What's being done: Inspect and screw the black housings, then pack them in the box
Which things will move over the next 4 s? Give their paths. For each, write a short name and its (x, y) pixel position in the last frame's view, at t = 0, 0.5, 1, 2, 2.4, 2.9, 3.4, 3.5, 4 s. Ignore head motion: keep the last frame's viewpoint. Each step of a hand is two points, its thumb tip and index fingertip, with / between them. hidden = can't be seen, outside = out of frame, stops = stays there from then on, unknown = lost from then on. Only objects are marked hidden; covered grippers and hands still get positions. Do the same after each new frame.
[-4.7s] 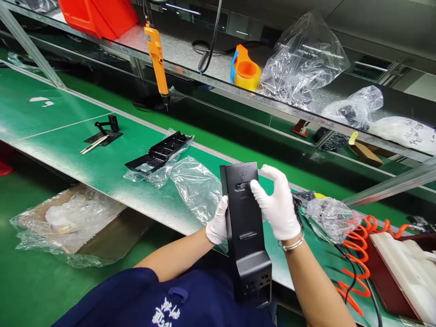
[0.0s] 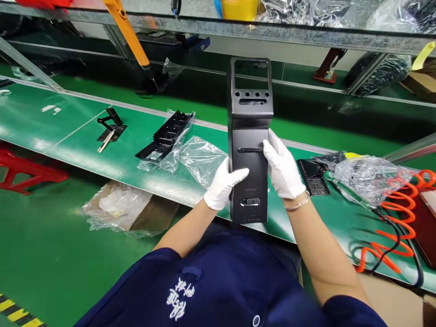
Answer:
black plastic housing: (249, 141) (240, 121) (252, 125) (228, 119) (231, 126) (262, 134) (245, 130) (240, 124) (256, 132)
left hand: (249, 167)/(246, 157) (248, 160)/(238, 151) (253, 164)/(242, 156) (245, 158)/(235, 150) (245, 160)/(237, 150) (261, 171)/(251, 164) (252, 158)/(242, 152) (248, 155)/(238, 149) (255, 163)/(247, 157)
right hand: (263, 142)/(263, 130) (255, 185)/(249, 177) (250, 188)/(250, 181) (251, 186)/(263, 169) (260, 182)/(259, 171) (252, 200)/(248, 183) (259, 187)/(260, 176) (260, 189)/(259, 180) (253, 190)/(247, 188)

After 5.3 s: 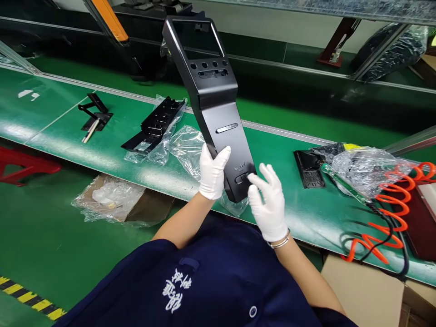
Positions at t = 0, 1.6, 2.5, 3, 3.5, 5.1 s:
black plastic housing: (217, 109) (237, 140) (284, 163) (292, 159) (268, 168) hidden
clear plastic bag: (189, 153) (189, 153) (189, 153) (189, 153) (189, 153) (203, 162)
left hand: (232, 144)/(224, 138) (227, 135)/(241, 148) (252, 171)/(230, 164) (187, 150)/(192, 145) (187, 152)/(190, 137) (240, 189)/(242, 191)
right hand: (251, 188)/(247, 177) (244, 200)/(237, 208) (340, 168)/(363, 148) unknown

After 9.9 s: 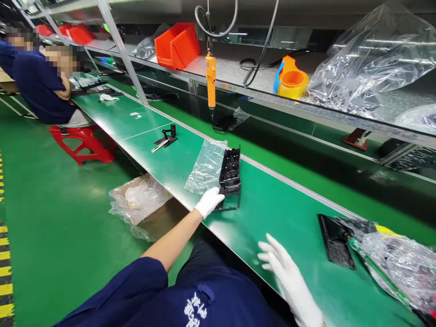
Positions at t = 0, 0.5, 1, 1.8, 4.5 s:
black plastic housing: (230, 178) (286, 210) (319, 222) (318, 235) (294, 247)
clear plastic bag: (206, 166) (211, 166) (232, 185) (279, 199) (279, 199)
left hand: (223, 195)/(221, 198) (225, 190)/(221, 184) (238, 207)/(236, 213) (253, 172)/(260, 164) (239, 176)/(246, 181)
right hand: (269, 256)/(267, 239) (291, 264)/(295, 241) (317, 297)/(313, 296) (331, 323)/(320, 284) unknown

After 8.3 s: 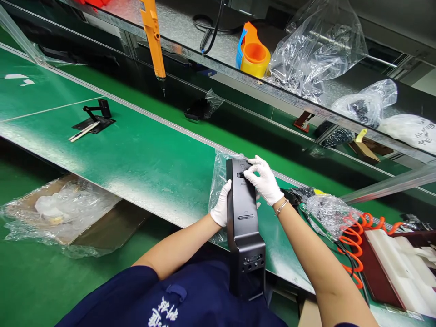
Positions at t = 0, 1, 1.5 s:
right hand: (243, 173)/(247, 175) (237, 174)/(238, 168) (240, 177)/(239, 162)

